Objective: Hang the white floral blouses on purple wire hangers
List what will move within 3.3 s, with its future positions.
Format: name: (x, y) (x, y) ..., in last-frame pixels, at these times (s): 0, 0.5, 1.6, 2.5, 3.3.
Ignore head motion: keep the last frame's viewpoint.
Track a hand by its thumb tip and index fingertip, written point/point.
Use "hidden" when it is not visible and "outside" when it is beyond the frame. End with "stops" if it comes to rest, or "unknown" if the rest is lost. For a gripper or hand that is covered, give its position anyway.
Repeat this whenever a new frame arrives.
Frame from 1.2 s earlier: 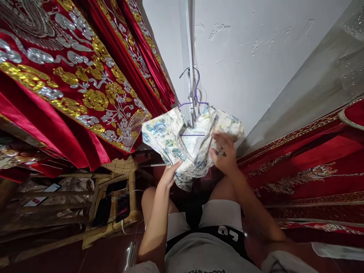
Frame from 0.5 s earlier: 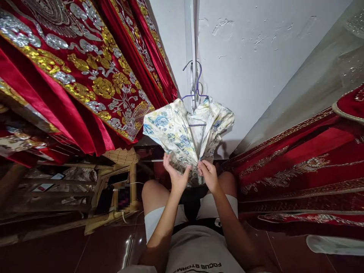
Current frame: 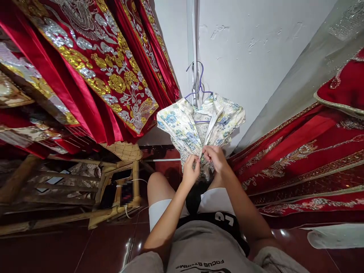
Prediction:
white floral blouse: (199, 133) (202, 136) (191, 134) (204, 159) (188, 145)
left hand: (199, 161)/(200, 164) (203, 160)/(204, 161) (147, 109)/(149, 117) (208, 144)/(208, 145) (166, 144)/(161, 146)
right hand: (202, 146)/(203, 154) (201, 112)/(201, 121) (195, 136)/(196, 143) (213, 136)/(201, 148) (202, 120)/(204, 123)

